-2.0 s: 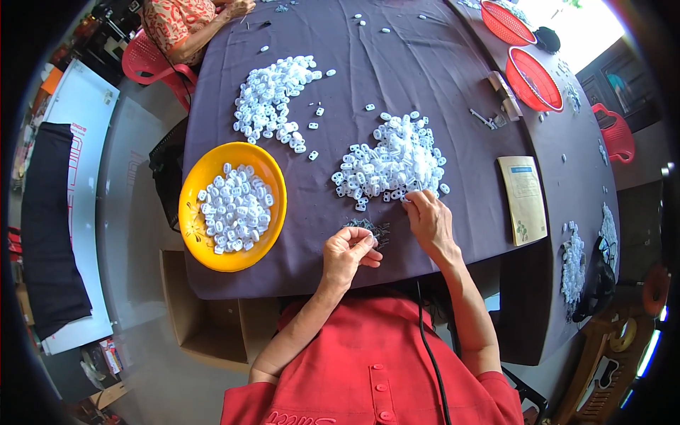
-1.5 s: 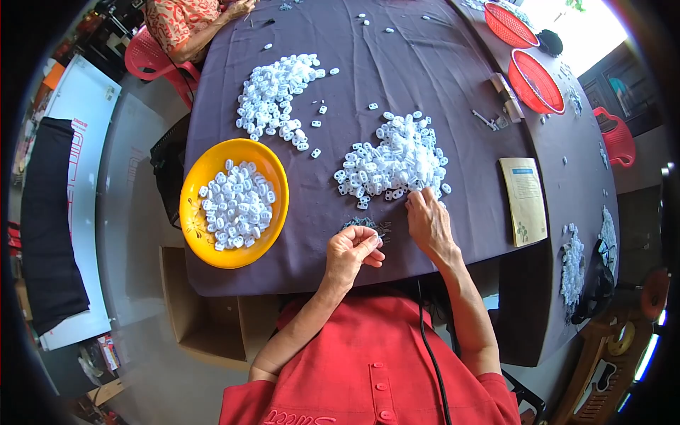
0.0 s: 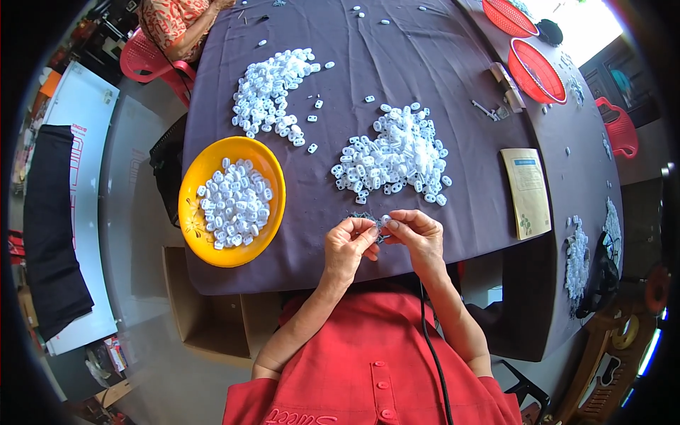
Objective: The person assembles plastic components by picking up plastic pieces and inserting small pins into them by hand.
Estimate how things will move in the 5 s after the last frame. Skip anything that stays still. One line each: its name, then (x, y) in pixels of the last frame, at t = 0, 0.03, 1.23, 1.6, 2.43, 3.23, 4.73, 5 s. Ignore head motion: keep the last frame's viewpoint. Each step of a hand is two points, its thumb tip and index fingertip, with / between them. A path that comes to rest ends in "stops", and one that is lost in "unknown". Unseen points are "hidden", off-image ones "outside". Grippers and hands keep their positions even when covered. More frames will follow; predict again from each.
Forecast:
right hand: (393, 221)/(391, 215) (393, 222)/(391, 215) (384, 229)/(380, 215) (388, 231)/(385, 213) (378, 232)/(380, 212) (379, 237)/(378, 216) stops

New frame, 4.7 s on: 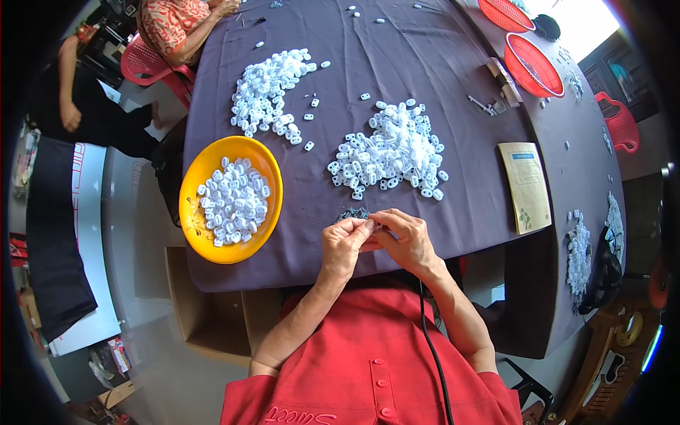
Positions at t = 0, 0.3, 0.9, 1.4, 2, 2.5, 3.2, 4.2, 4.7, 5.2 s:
white oval plastic piece with two holes: (375, 225) (373, 224) (370, 222) (370, 223) (362, 219) (357, 220) (359, 226) (361, 220) (360, 217) (364, 215)
left hand: (368, 219)/(375, 224) (366, 219)/(373, 224) (359, 215)/(367, 221) (359, 218)/(366, 220) (351, 211)/(359, 216) (350, 213)/(357, 219) (362, 229)/(363, 233) (356, 215)/(359, 222) (356, 217)/(362, 221) (353, 210)/(361, 214)
right hand: (378, 229)/(374, 216) (377, 228)/(372, 216) (371, 230)/(367, 211) (372, 229)/(368, 214) (363, 228)/(360, 208) (365, 223)/(361, 213) (368, 228)/(363, 222) (369, 221)/(364, 225) stops

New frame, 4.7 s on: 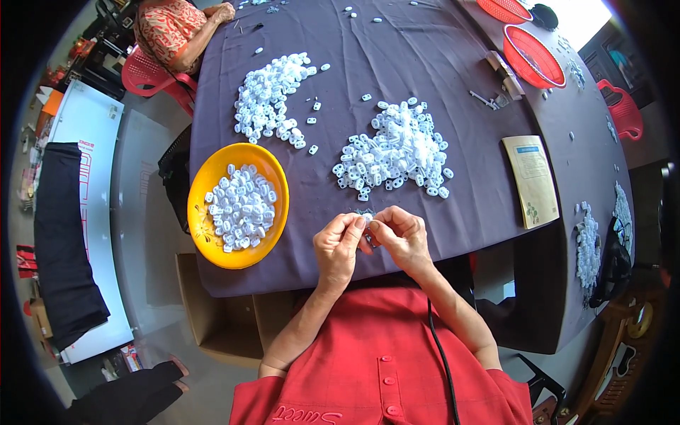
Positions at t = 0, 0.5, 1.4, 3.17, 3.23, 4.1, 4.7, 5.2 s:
white oval plastic piece with two holes: (367, 219) (371, 217) (367, 221) (355, 221) (354, 225) (331, 239) (333, 247) (342, 255)
left hand: (362, 219)/(369, 222) (360, 212)/(368, 216) (358, 213)/(366, 221) (346, 214)/(353, 220) (345, 215)/(352, 222) (324, 237)/(333, 242) (334, 255)/(332, 239) (340, 260)/(338, 249)
right hand: (374, 223)/(375, 227) (376, 221)/(374, 223) (368, 233)/(366, 208) (362, 223)/(356, 209) (359, 225)/(353, 213) (338, 234)/(331, 230) (338, 241)/(336, 242) (346, 244)/(344, 246)

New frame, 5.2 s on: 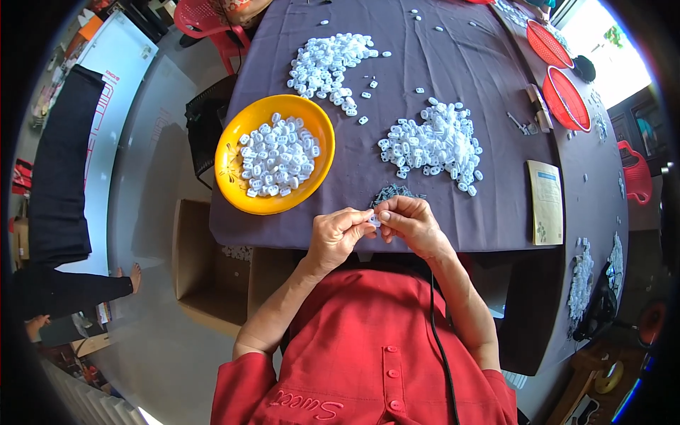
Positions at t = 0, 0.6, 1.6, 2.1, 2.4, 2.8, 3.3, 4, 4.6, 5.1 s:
white oval plastic piece with two holes: (374, 221) (381, 215) (392, 214) (393, 217) (398, 219) (402, 216) (399, 215) (378, 206) (358, 195) (349, 185)
left hand: (371, 225)/(372, 214) (377, 217)/(378, 207) (388, 219)/(393, 205) (389, 222)/(393, 210) (393, 223)/(397, 215) (397, 218)/(401, 210) (393, 222)/(400, 208) (372, 197)/(375, 197) (350, 189)/(353, 187) (341, 180)/(344, 179)
right hand: (381, 211)/(378, 213) (388, 219)/(385, 211) (398, 223)/(395, 207) (402, 215)/(398, 211) (405, 216)/(401, 215) (409, 212)/(405, 211) (410, 211)/(402, 208) (387, 202)/(381, 197) (364, 198)/(360, 185) (363, 194)/(359, 179)

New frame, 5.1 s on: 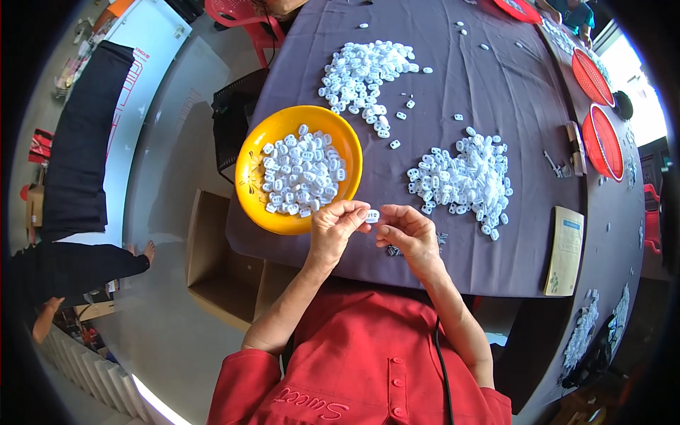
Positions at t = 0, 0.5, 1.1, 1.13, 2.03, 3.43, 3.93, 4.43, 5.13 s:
white oval plastic piece with two holes: (372, 216) (348, 203) hidden hidden hidden hidden hidden hidden hidden
left hand: (364, 209)/(367, 208) (339, 198)/(343, 195) (279, 180)/(277, 172) (278, 184)/(275, 175) (381, 227)/(382, 223) (382, 226)/(382, 222) (383, 222)/(383, 220) (414, 204)/(416, 200) (411, 217)/(412, 214)
right hand: (385, 226)/(383, 210) (399, 227)/(395, 219) (419, 232)/(415, 225) (422, 233)/(418, 225) (466, 252)/(465, 246) (442, 219)/(447, 214) (452, 221)/(457, 220) (461, 235)/(461, 227) (463, 236)/(463, 233)

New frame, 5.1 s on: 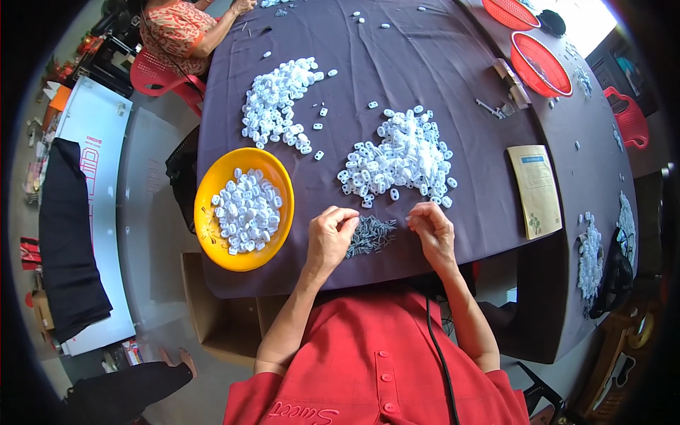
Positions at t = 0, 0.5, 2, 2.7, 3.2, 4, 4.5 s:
small white plastic insert: (409, 219) (375, 239) (372, 240) (368, 239) (375, 240) (371, 237) (372, 235)
small dark metal pin: hidden hidden hidden (387, 223) (377, 234) stops
left hand: (355, 218)/(356, 214) (372, 240)/(375, 237) (371, 240)/(375, 241) (366, 238)/(370, 238) (372, 239)/(377, 238) stops
right hand: (414, 216)/(413, 214) (383, 244)/(382, 242) (403, 221)/(399, 218) (395, 225)/(393, 222) (383, 238)/(380, 229) stops

